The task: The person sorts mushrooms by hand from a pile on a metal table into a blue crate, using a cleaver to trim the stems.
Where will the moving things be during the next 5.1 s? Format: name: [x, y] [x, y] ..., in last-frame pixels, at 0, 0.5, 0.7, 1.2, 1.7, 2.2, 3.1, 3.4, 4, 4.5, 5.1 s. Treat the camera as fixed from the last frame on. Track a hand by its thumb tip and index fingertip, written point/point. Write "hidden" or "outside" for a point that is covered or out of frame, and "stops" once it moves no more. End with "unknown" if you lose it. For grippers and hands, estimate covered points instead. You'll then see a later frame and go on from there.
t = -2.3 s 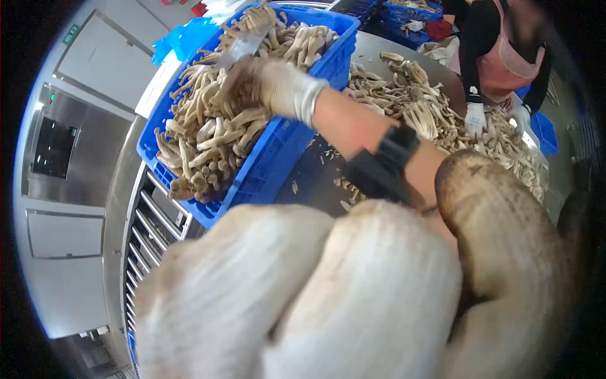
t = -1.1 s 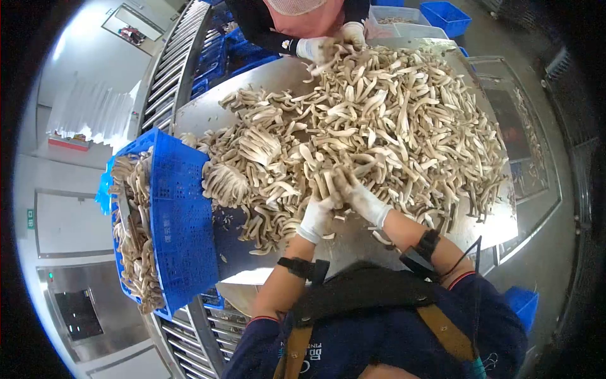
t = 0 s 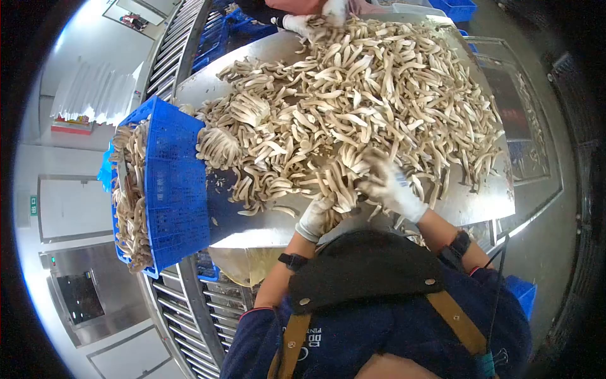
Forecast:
small mushroom cluster: [338, 188] [333, 182] [368, 210] [353, 203] [331, 177] [326, 176] hidden hidden hidden hidden hidden
bunch of loose mushrooms: hidden hidden hidden hidden hidden hidden [356, 162] [346, 166] [312, 162] [317, 166] [325, 170]
left hand: [331, 196]/[345, 180] [334, 191]/[341, 179] [356, 211]/[365, 202] [357, 219]/[358, 209] [325, 175]/[330, 178] [331, 182]/[332, 175] [348, 147]/[341, 146] [352, 177]/[353, 155] [315, 168]/[307, 157] [319, 175]/[323, 168] [300, 166]/[305, 165]
right hand: [364, 185]/[365, 158] [408, 202]/[405, 196] [391, 216]/[394, 196] [354, 206]/[356, 192] [343, 183]/[349, 173] [344, 189]/[342, 173] [360, 168]/[374, 150] [347, 179]/[350, 147] [330, 179]/[329, 161] [319, 165]/[324, 153] [334, 170]/[339, 154]

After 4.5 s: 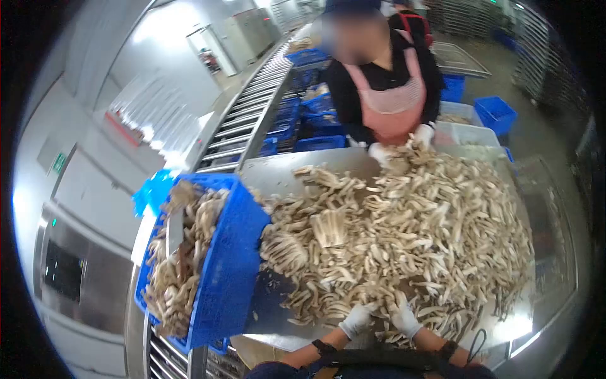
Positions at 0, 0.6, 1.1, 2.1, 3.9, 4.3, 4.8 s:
bunch of loose mushrooms: [381, 298] [396, 310] [382, 318] [387, 287] [379, 252] [397, 238] [389, 285]
left hand: [379, 306]/[383, 300] [376, 304]/[380, 303] [375, 323]/[379, 311] [383, 306]/[381, 285] [376, 269]/[380, 265] [370, 263]/[371, 248] [382, 292]/[389, 280]
right hand: [387, 301]/[390, 289] [405, 312]/[408, 295] [388, 319]/[392, 300] [386, 304]/[398, 276] [384, 263]/[391, 227] [416, 249]/[427, 222] [396, 292]/[405, 266]

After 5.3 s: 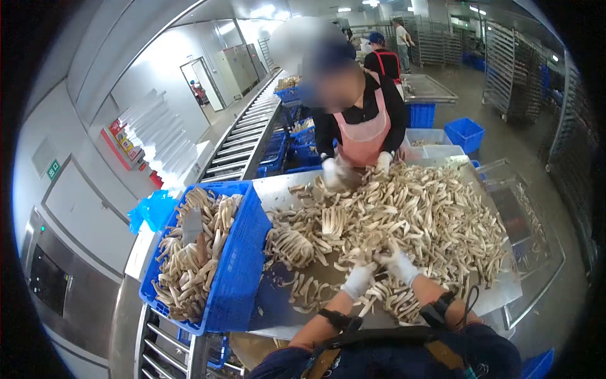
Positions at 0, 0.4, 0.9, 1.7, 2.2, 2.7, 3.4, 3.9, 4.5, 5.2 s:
straight-stemmed mushroom cluster: [332, 221] [332, 221] [332, 221] [335, 216] [354, 233] [377, 290] [376, 273] [376, 277] [375, 282] hidden
bunch of loose mushrooms: [373, 248] [373, 262] [395, 243] [378, 233] hidden hidden hidden hidden hidden [385, 270]
left hand: [374, 262]/[375, 255] [352, 266]/[351, 263] [327, 269]/[315, 261] [338, 226]/[325, 219] [347, 240]/[356, 236] [381, 295]/[375, 275] [374, 288]/[376, 274] [376, 284]/[380, 279] [379, 293]/[379, 282] [383, 286]/[385, 278]
right hand: [379, 257]/[378, 246] [387, 256]/[398, 237] [383, 264]/[377, 254] [381, 237]/[381, 222] [354, 245]/[361, 224] [380, 297]/[380, 285] [382, 283]/[380, 269] [383, 279]/[384, 273] [383, 283]/[386, 270] [387, 274]/[385, 258]

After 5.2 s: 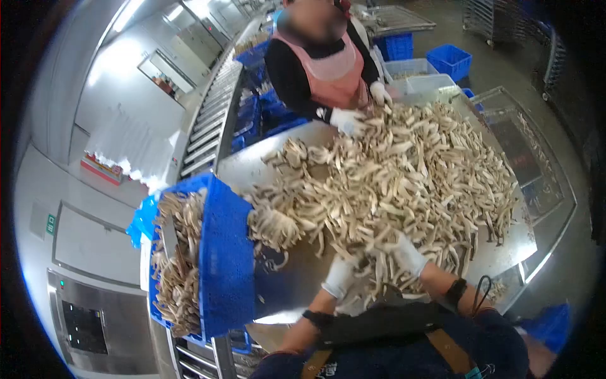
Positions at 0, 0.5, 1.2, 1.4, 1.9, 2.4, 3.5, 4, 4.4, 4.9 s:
large fan-shaped mushroom cluster: [275, 228] [275, 228] [275, 228] [275, 228] [275, 228] [275, 228] [275, 228] [275, 228] [271, 228] [348, 277]
bunch of loose mushrooms: [374, 246] [380, 246] [386, 222] [385, 235] [369, 236] [376, 203] [368, 221] [339, 188] hidden hidden
left hand: [373, 267]/[376, 255] [313, 246]/[316, 246] [377, 263]/[371, 244] [360, 254]/[357, 238] [358, 268]/[342, 246] [368, 226]/[351, 213] [362, 245]/[360, 237] [272, 255]/[286, 253] [274, 238]/[278, 233] [341, 297]/[338, 280]
right hand: [376, 252]/[374, 230] [384, 249]/[384, 232] [397, 207]/[403, 186] [406, 243]/[408, 230] [398, 237]/[392, 223] [392, 200]/[391, 182] [363, 311]/[359, 308] [345, 208]/[343, 201] [265, 223]/[259, 213] [366, 289]/[359, 268]

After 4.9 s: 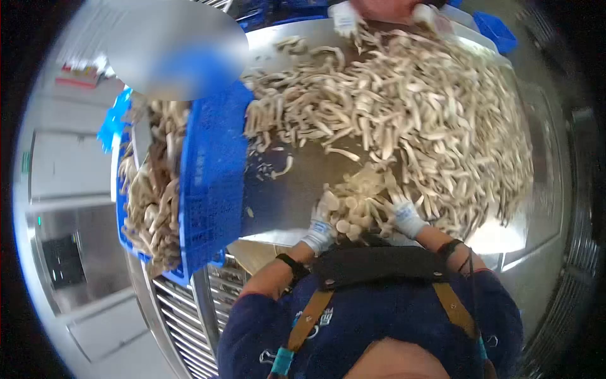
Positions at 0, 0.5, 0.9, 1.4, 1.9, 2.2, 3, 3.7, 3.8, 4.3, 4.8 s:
large fan-shaped mushroom cluster: [360, 204] [383, 179] [382, 177] [396, 192] [428, 192] [428, 196] hidden hidden hidden hidden hidden
left hand: [351, 227]/[349, 205] [390, 211]/[387, 186] [393, 204]/[394, 193] [405, 188]/[409, 180] [434, 210]/[437, 195] [442, 208]/[441, 195] [378, 203]/[394, 184] [435, 196]/[449, 193] [416, 179]/[432, 177] [457, 214]/[460, 190] [458, 196]/[458, 190]
right hand: [380, 223]/[376, 196] [393, 202]/[387, 189] [405, 206]/[422, 177] [441, 210]/[434, 188] [449, 208]/[447, 189] [447, 204]/[443, 189] [491, 178]/[489, 159] [462, 211]/[445, 200] [459, 212]/[448, 198] [466, 205]/[461, 184] [485, 217]/[478, 199]

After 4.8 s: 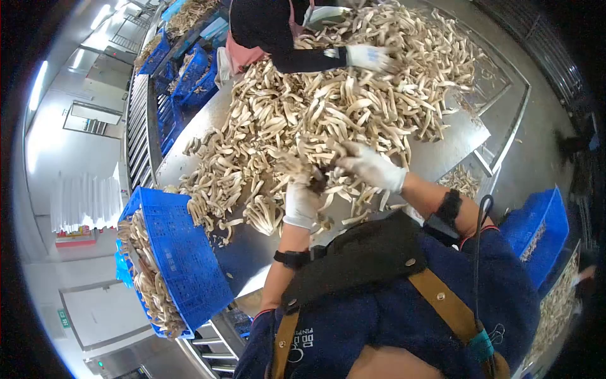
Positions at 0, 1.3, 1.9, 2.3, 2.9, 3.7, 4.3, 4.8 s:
small pale mushroom clump: [263, 215] [263, 215] [263, 215] [263, 215] [263, 215] [256, 208] [253, 208] [248, 207]
left hand: [306, 168]/[309, 162] [306, 208]/[305, 196] [307, 198]/[307, 191] [297, 182]/[296, 174] [279, 187]/[274, 174] [275, 196]/[261, 186] [247, 216]/[243, 205] [236, 212]/[236, 200]
right hand: [338, 163]/[337, 152] [319, 197]/[317, 183] [308, 188]/[302, 175] [297, 164]/[290, 158] [307, 181]/[304, 179] [318, 152]/[320, 132] [278, 171]/[279, 154] [252, 221]/[239, 195]

